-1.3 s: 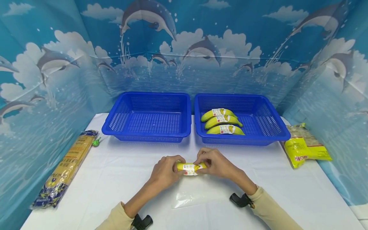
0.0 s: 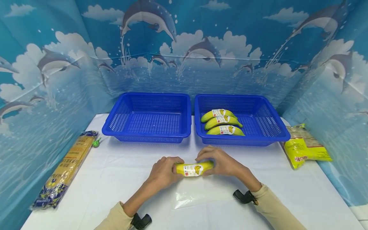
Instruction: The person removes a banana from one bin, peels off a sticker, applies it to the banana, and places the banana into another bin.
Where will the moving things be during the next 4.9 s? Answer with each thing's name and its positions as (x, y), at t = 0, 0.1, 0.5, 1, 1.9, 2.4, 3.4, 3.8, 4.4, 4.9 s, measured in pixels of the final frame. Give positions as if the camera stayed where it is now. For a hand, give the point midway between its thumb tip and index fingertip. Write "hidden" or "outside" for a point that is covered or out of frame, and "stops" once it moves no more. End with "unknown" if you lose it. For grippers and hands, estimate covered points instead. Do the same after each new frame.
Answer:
yellow banana with white sticker: (193, 169) (193, 170) (195, 172) (199, 175) (209, 174) (219, 171) (226, 170) (227, 170) (231, 163) (234, 144)
left hand: (189, 170) (189, 170) (191, 172) (195, 175) (202, 167) (205, 152) (208, 140) (205, 135) stops
right hand: (204, 169) (205, 169) (204, 174) (205, 169) (214, 169) (224, 167) (231, 165) (232, 164) (238, 157) (242, 139)

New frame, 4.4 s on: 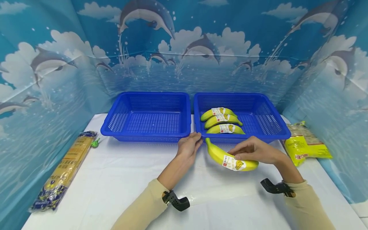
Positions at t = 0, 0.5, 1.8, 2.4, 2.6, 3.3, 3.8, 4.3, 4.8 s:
yellow banana with white sticker: (231, 162) (234, 142) (242, 112) (245, 112) (245, 113) (247, 121) stops
right hand: (238, 156) (243, 137) (250, 106) (252, 106) (252, 108) (255, 117) (256, 119) (256, 116) (257, 116)

